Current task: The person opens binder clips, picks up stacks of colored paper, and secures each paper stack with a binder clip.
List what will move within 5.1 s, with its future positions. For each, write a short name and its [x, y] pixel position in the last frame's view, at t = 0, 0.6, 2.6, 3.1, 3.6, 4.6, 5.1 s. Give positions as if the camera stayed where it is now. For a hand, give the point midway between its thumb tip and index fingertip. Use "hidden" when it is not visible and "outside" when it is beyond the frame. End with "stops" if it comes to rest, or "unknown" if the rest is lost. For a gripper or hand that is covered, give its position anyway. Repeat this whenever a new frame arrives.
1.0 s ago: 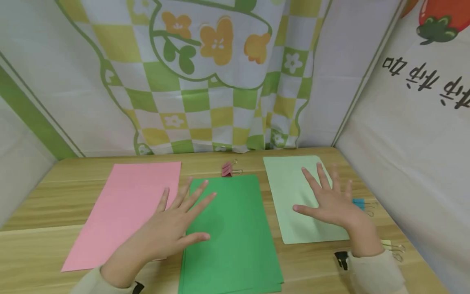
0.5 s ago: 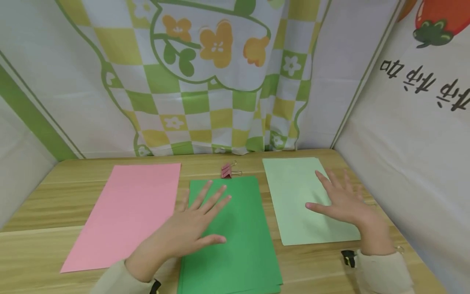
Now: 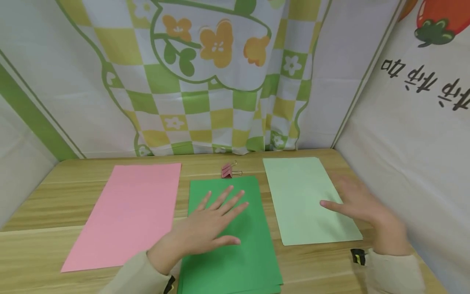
left hand: [239, 218] [257, 220] [291, 230] [299, 231] [299, 233] [299, 225] [286, 204]
right hand: [316, 186] [332, 188] unknown

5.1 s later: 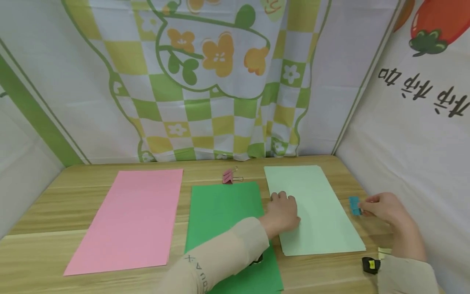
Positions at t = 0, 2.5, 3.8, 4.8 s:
pale green paper stack: [309, 207] [314, 217] [296, 190] [245, 162]
blue binder clip: [355, 206] hidden [346, 185] [310, 165]
left hand: [286, 209] [272, 204] [251, 186] [199, 173]

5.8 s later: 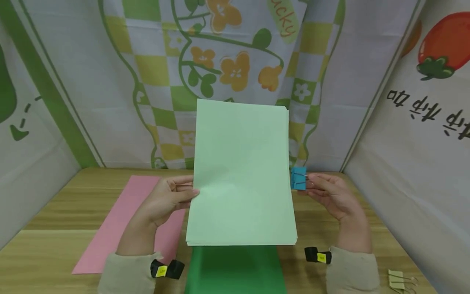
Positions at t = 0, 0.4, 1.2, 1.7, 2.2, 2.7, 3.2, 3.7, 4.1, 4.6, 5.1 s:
pale green paper stack: [242, 172] [243, 172] [247, 174] [250, 175] [254, 173] [261, 173] [277, 172] [293, 172] [306, 174] [312, 179] [314, 185]
blue binder clip: [299, 178] [297, 178] [292, 179] [294, 178] [297, 179] [303, 177] [318, 176] [332, 175] [342, 175] [346, 179] [344, 181]
left hand: [194, 184] [194, 184] [198, 185] [199, 185] [204, 185] [211, 186] [229, 183] [248, 180] [261, 178] [268, 180] [275, 186]
right hand: [299, 177] [297, 178] [292, 178] [293, 177] [296, 175] [302, 174] [317, 174] [331, 173] [342, 172] [346, 176] [342, 178]

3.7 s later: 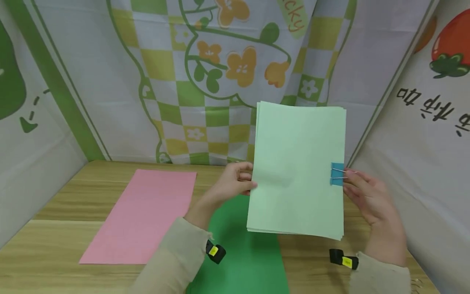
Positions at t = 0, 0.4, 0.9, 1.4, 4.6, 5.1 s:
pale green paper stack: [298, 170] [311, 172] [318, 178] [319, 184] [316, 211] [316, 211]
blue binder clip: [338, 174] [348, 174] [352, 179] [350, 181] [344, 206] [344, 206]
left hand: [252, 178] [266, 175] [273, 178] [279, 184] [277, 208] [281, 209]
right hand: [337, 172] [349, 171] [352, 176] [348, 178] [346, 200] unknown

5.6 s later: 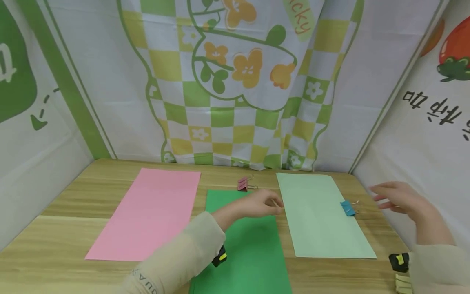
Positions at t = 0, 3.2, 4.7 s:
yellow binder clip: [403, 283] hidden [376, 243]
left hand: [275, 208] [232, 239] unknown

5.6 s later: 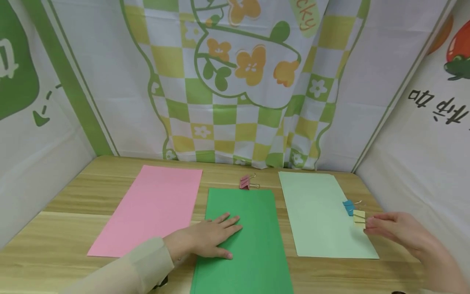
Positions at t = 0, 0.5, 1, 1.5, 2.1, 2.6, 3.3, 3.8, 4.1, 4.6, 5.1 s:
yellow binder clip: [360, 216] [334, 203] [312, 193] [303, 192] [293, 189] [284, 190] [292, 187] [293, 188] [294, 188] [299, 190] [305, 182]
dark green paper stack: [242, 242] [242, 242] [242, 242] [242, 242] [242, 242] [248, 245] [251, 242] [251, 241] [246, 242] [250, 241] [244, 231]
right hand: [360, 218] [332, 201] [312, 191] [304, 191] [293, 188] [284, 186] [292, 186] [293, 186] [293, 186] [299, 186] [303, 180]

